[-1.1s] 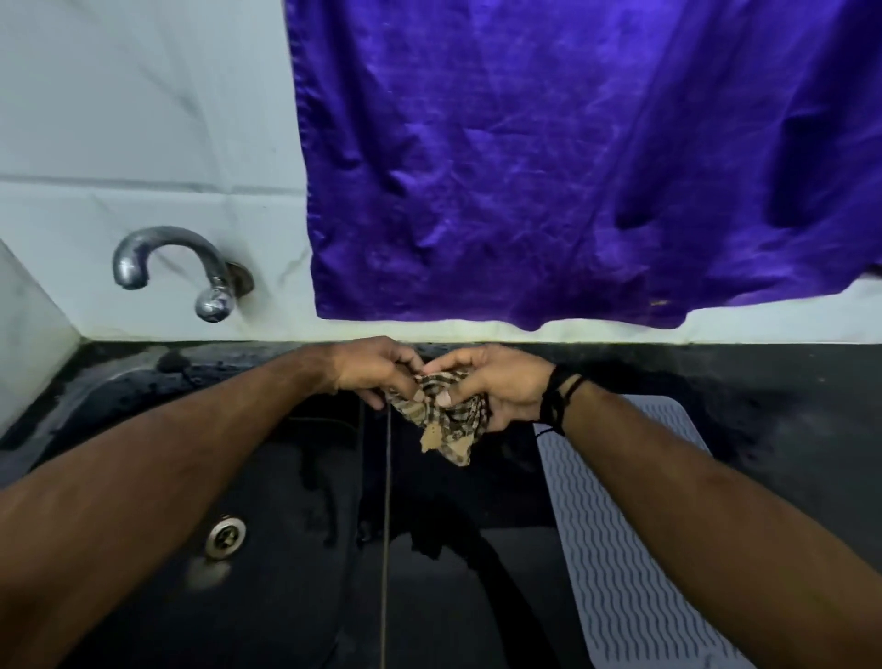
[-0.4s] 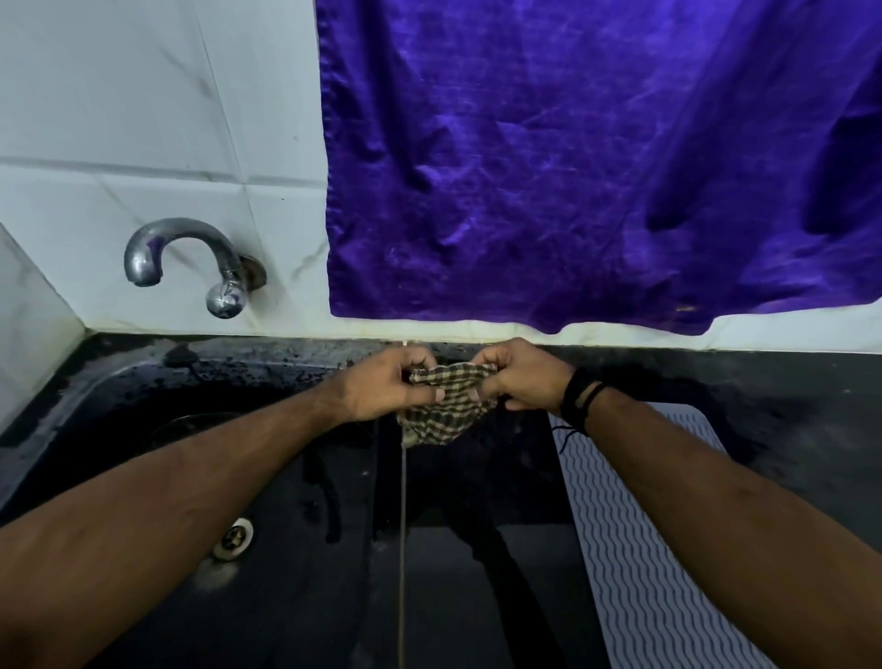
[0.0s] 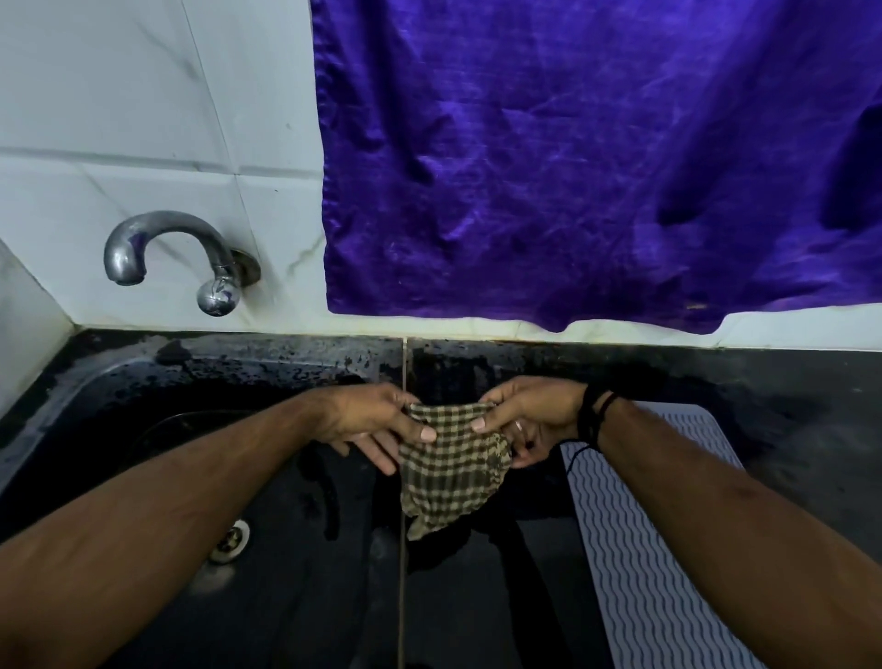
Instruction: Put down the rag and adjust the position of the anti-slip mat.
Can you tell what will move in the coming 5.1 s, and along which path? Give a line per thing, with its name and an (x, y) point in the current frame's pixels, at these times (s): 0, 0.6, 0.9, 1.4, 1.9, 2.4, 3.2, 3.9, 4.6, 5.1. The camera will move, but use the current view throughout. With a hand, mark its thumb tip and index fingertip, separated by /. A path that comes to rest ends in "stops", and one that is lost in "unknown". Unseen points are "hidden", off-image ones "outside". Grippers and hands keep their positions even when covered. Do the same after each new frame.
checkered rag: (449, 463) (447, 411) (445, 387) (442, 384) (439, 369) stops
gray ribbed anti-slip mat: (668, 541) (668, 541) (668, 541) (668, 541) (668, 541) (668, 541) (656, 514) (659, 517) (652, 504) (534, 528)
left hand: (438, 436)/(439, 437) (432, 388)/(426, 391) (424, 360)/(418, 362) (433, 414)/(434, 397) (430, 410)/(433, 379) (458, 447)/(462, 397) (593, 574)/(567, 525) (623, 557)/(610, 562) (599, 482)/(573, 476) (451, 549)/(433, 545)
right hand: (474, 436)/(475, 434) (459, 381)/(465, 377) (462, 356)/(465, 347) (460, 417)/(456, 398) (467, 402)/(456, 384) (510, 431)/(510, 405) (763, 565)/(769, 531) (787, 553)/(784, 554) (787, 466)/(771, 462) (665, 529)/(655, 531)

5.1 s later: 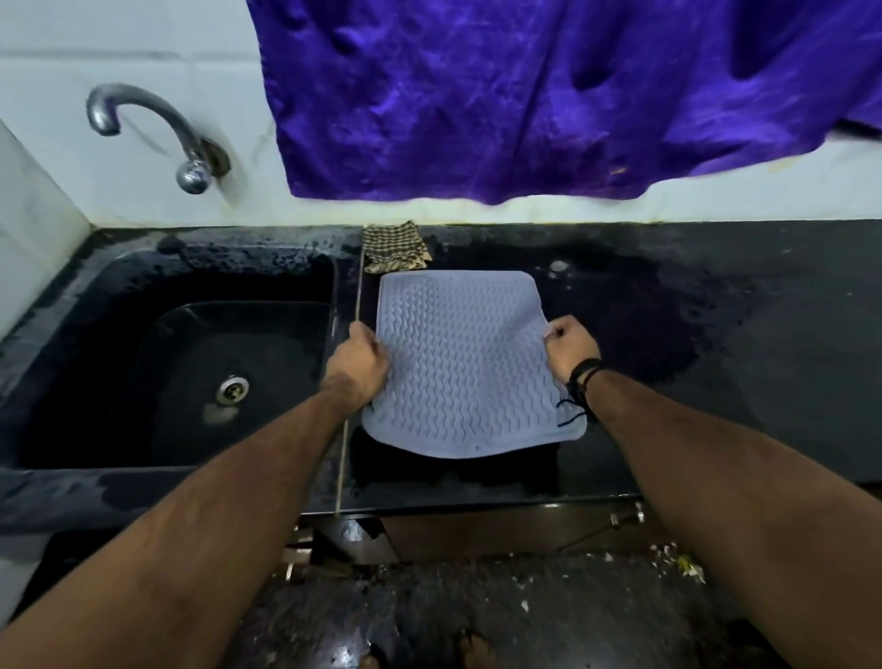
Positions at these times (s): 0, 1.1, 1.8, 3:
gray ribbed anti-slip mat: (466, 359) (457, 375) stops
left hand: (378, 343)/(367, 346) (358, 392)/(355, 406) (345, 394)/(341, 405) (345, 400)/(342, 407)
right hand: (552, 330)/(546, 335) (526, 358)/(525, 364) (531, 364)/(533, 365) (552, 383)/(540, 379)

